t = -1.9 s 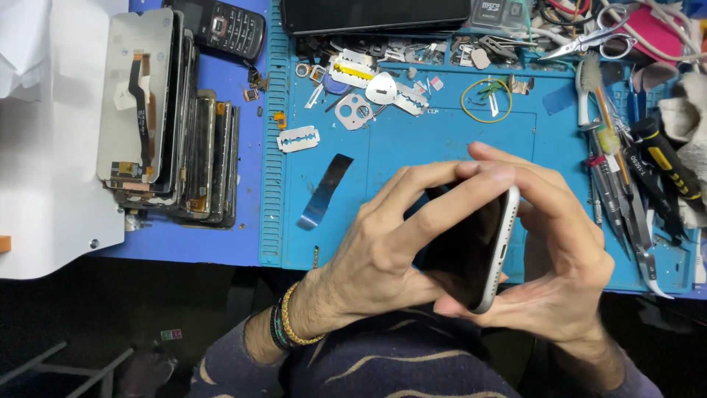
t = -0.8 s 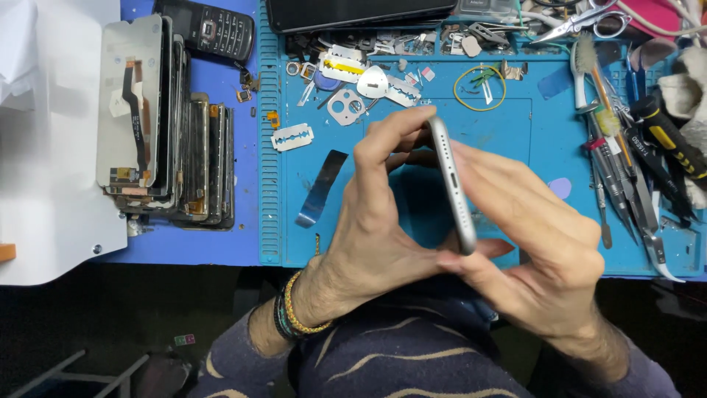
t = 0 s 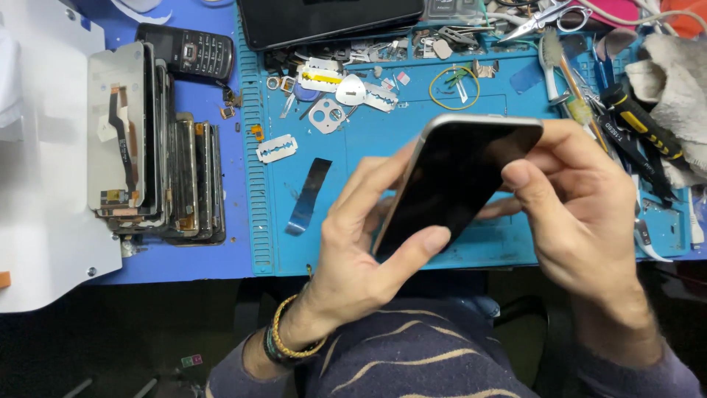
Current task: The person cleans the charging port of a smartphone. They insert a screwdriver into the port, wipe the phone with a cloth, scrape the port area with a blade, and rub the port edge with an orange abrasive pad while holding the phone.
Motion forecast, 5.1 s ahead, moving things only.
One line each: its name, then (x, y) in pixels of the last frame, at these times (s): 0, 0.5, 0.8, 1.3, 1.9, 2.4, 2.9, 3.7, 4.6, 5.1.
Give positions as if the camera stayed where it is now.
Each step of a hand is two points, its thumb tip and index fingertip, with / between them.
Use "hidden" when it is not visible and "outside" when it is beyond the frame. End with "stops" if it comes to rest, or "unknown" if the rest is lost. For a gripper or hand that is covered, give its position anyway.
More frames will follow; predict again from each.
silver smartphone with black screen: (455, 186) (426, 315) (427, 315) (442, 316) (458, 321) (471, 320) (475, 309) (461, 306) (457, 313) (460, 308)
thin dark flexible pry strip: (308, 196) (308, 196) (308, 196) (308, 196) (308, 196) (308, 196) (320, 220) (427, 201) (513, 237) (556, 255)
left hand: (439, 237)/(415, 145) (376, 293)/(479, 318) (377, 281)/(465, 329) (373, 288)/(447, 339) (384, 286)/(464, 338) (394, 284)/(470, 338) (392, 281)/(467, 327) (388, 281)/(472, 323) (383, 303)/(470, 293) (385, 293)/(469, 285)
right hand: (515, 161)/(513, 139) (479, 291)/(461, 254) (500, 270)/(484, 239) (540, 195)/(540, 170) (435, 169)/(434, 146) (380, 137)/(380, 116) (333, 202)/(333, 176) (413, 229)/(403, 181) (564, 258)/(548, 236) (541, 252)/(532, 248)

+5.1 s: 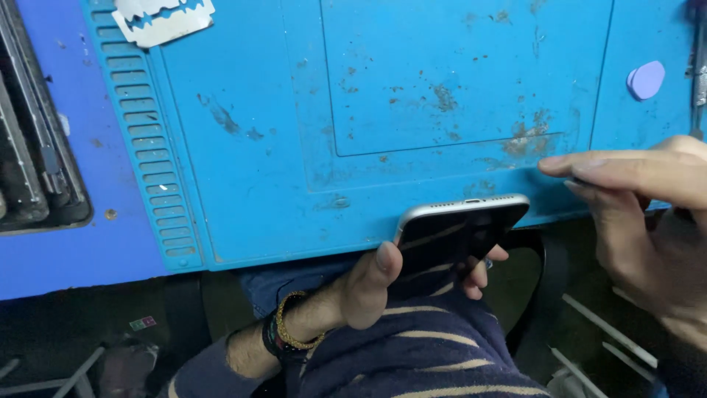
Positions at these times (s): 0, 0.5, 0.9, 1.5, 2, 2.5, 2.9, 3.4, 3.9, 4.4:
silver smartphone with black screen: (453, 243) (414, 270) (315, 168) (347, 143) (336, 137) stops
thin dark flexible pry strip: (585, 181) (635, 127) (492, 154) (533, 134) stops
left hand: (380, 243)/(480, 222) (435, 350)/(447, 273) (369, 225)/(362, 157) (376, 188)/(353, 116) (389, 206)/(360, 142) outside outside outside outside outside
right hand: (582, 179)/(572, 174) (645, 137)/(648, 110) (542, 187)/(543, 138) outside unknown

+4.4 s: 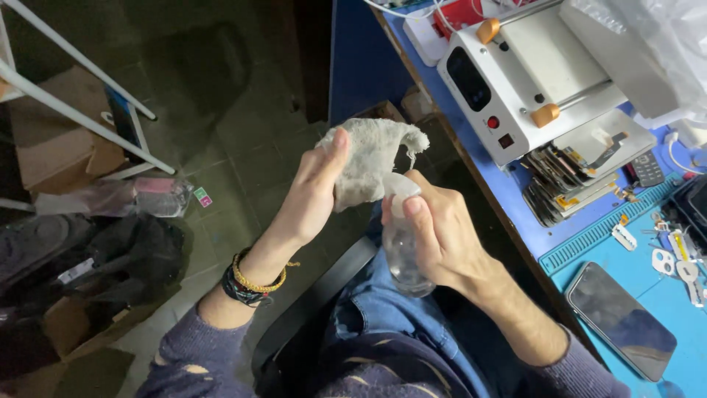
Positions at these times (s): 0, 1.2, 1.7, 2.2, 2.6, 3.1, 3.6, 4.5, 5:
stained white cloth: (370, 158) (448, 235) (581, 397) outside outside outside outside outside outside
clear spray bottle: (407, 238) (558, 27) hidden hidden hidden hidden hidden hidden hidden
left hand: (340, 135)/(377, 148) (443, 215)/(452, 228) (568, 389)/(553, 385) outside (626, 387)/(633, 393) (642, 394)/outside outside outside outside
right hand: (409, 197)/(390, 206) (609, 16)/(602, 35) outside/(555, 381) outside outside outside outside outside outside

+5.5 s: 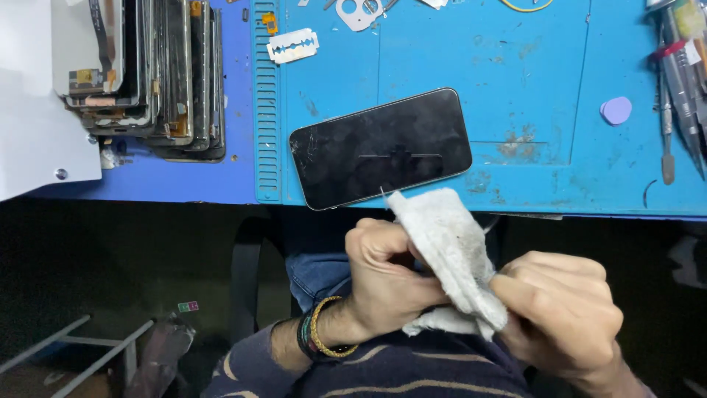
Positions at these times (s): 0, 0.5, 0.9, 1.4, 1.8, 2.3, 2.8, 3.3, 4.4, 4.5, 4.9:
thin dark flexible pry strip: hidden hidden (578, 224) hidden hidden hidden (548, 236) (556, 217) hidden hidden hidden
stained white cloth: (451, 256) (480, 245) (487, 231) (489, 247) (493, 245) (487, 246) (495, 232) (505, 223) (516, 251) (513, 258) (533, 255)
left hand: (468, 271)/(450, 262) (481, 241)/(487, 228) (489, 222)/(512, 202) (495, 236)/(487, 252) (498, 247)/(497, 247) (507, 232)/(505, 232) (509, 214)/(523, 200) (506, 219)/(522, 231) (522, 246)/(548, 233) (526, 243)/(548, 231) (537, 244)/(554, 249)
right hand: (482, 288)/(491, 286) (528, 262)/(539, 265) (582, 223)/(562, 246) (493, 272)/(506, 280) (520, 256)/(530, 257) (502, 257)/(510, 258) (532, 235)/(540, 241) (548, 220)/(550, 227) (567, 236)/(586, 231) (565, 238)/(587, 238) (588, 216)/(601, 220)

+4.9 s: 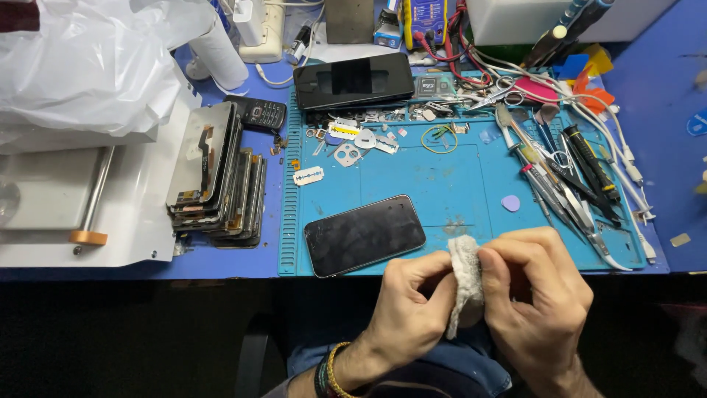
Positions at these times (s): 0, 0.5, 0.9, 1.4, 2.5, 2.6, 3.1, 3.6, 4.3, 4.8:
thin dark flexible pry strip: hidden hidden hidden hidden hidden hidden hidden hidden (465, 262) (482, 251)
stained white cloth: (465, 282) (462, 277) (458, 254) (445, 259) (461, 258) (448, 269) (439, 274) (434, 270) (422, 259) (447, 274)
left hand: (464, 272)/(478, 277) (458, 261)/(462, 263) (445, 247)/(463, 232) (427, 240)/(441, 244) (446, 258)/(457, 247) (443, 255)/(443, 261) (439, 251)/(440, 250) (454, 263)/(453, 250) (386, 307)/(444, 244) (448, 264)/(459, 267)
right hand: (482, 246)/(488, 247) (479, 247)/(486, 245) (498, 254)/(513, 243) (452, 283)/(468, 276) (478, 270)/(490, 273) (467, 275)/(478, 275) (460, 278)/(469, 272) (457, 280)/(468, 274) (480, 264)/(487, 262) (495, 246)/(501, 253)

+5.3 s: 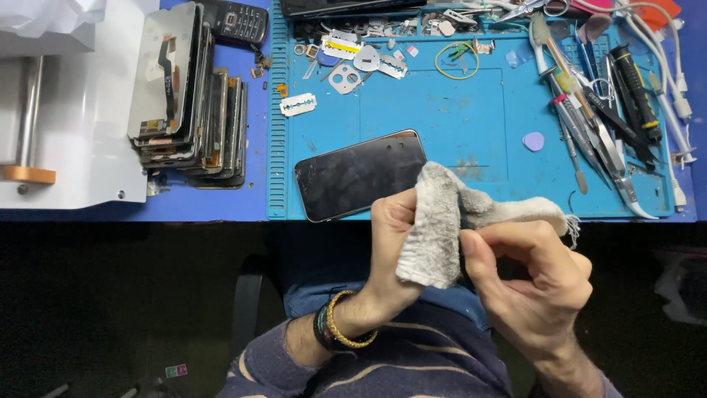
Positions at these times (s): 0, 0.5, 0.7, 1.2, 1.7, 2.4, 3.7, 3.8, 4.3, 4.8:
silver smartphone with black screen: (361, 176) (361, 176) (361, 176) (361, 176) (380, 163) (391, 123) (413, 109) (403, 103) (406, 97) (407, 99)
thin dark flexible pry strip: (518, 217) (529, 230) (535, 200) (515, 167) (488, 181) hidden hidden (527, 135) (515, 147) (497, 139)
stained white cloth: (442, 223) (340, 307) (322, 281) hidden hidden hidden hidden hidden hidden hidden
left hand: (463, 219)/(467, 215) (340, 305)/(339, 303) (319, 310)/(325, 291) (380, 222)/(358, 164) (401, 191)/(378, 102) (414, 104)/(395, 91) (363, 74)/(447, 93) (348, 62)/(439, 88) (351, 60)/(444, 95) (353, 69)/(446, 97)
right hand: (468, 237)/(486, 234) (533, 221)/(536, 206) (523, 206)/(523, 204) (494, 162)/(490, 141) (481, 166)/(477, 171) (499, 141)/(486, 142) (525, 129)/(532, 117) (530, 138)/(543, 128) (518, 167)/(524, 129) (501, 154)/(501, 117)

